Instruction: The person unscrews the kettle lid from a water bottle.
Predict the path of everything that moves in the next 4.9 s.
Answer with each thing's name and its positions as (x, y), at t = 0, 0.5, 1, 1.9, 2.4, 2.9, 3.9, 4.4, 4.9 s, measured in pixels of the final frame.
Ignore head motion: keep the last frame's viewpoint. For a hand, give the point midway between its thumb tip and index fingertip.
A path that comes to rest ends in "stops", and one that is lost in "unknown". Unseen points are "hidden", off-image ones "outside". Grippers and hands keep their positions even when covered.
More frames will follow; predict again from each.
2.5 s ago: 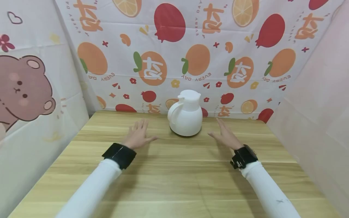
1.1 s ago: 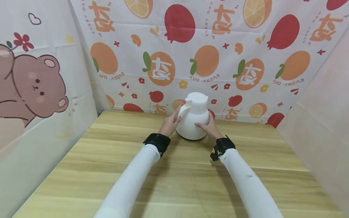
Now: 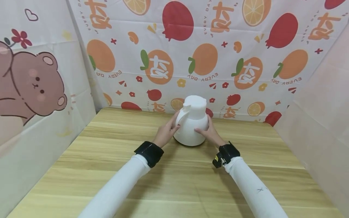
white thermal kettle: (191, 124) (192, 128) (192, 129) (193, 136) (192, 140) (192, 145) (193, 151) (193, 152) (195, 155)
white round kettle lid: (195, 101) (195, 104) (196, 106) (196, 112) (197, 116) (197, 120) (199, 128) (199, 128) (201, 131)
left hand: (171, 118) (171, 123) (171, 125) (174, 135) (177, 143) (182, 151) (191, 162) (192, 163) (196, 167)
right hand: (193, 121) (193, 124) (194, 125) (195, 131) (196, 134) (197, 138) (200, 143) (198, 147) (201, 151)

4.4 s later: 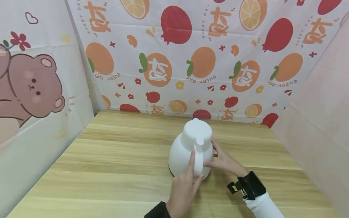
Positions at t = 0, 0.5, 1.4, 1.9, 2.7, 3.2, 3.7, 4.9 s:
white thermal kettle: (191, 154) (193, 157) (195, 159) stops
white round kettle lid: (197, 130) (199, 133) (201, 135) stops
left hand: (190, 165) (195, 169) (195, 169) (203, 171) stops
right hand: (196, 149) (199, 153) (206, 137) (188, 138) (191, 138) (194, 138) (184, 134) (183, 139)

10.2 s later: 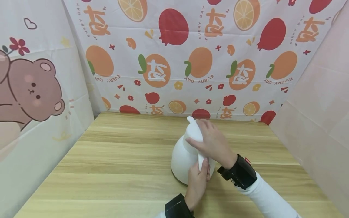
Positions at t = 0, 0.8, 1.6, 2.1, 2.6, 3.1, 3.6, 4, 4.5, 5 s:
right hand: (182, 130) (183, 133) (182, 132) (183, 134) (180, 133) (185, 138) (180, 137) (185, 137) (194, 135) (185, 133)

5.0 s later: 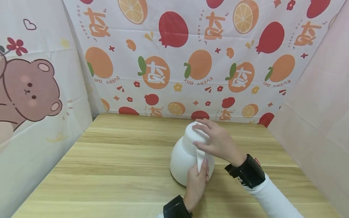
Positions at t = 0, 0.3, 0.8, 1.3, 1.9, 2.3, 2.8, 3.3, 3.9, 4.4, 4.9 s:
white round kettle lid: (198, 132) (199, 133) (198, 133) (199, 132) (206, 128) (215, 127) (220, 127) (222, 126) (227, 129) (232, 132) (235, 136)
right hand: (185, 136) (182, 136) (183, 136) (184, 134) (193, 129) (203, 126) (209, 125) (213, 122) (220, 123) (227, 127) (232, 130)

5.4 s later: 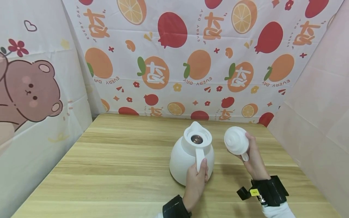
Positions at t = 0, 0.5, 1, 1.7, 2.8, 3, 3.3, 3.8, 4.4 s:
white round kettle lid: (236, 140) (238, 144) (238, 148) (237, 155) (238, 164) (238, 165) stops
right hand: (234, 132) (235, 135) (235, 139) (234, 147) (235, 157) (235, 157) (236, 158) (238, 160) (238, 160)

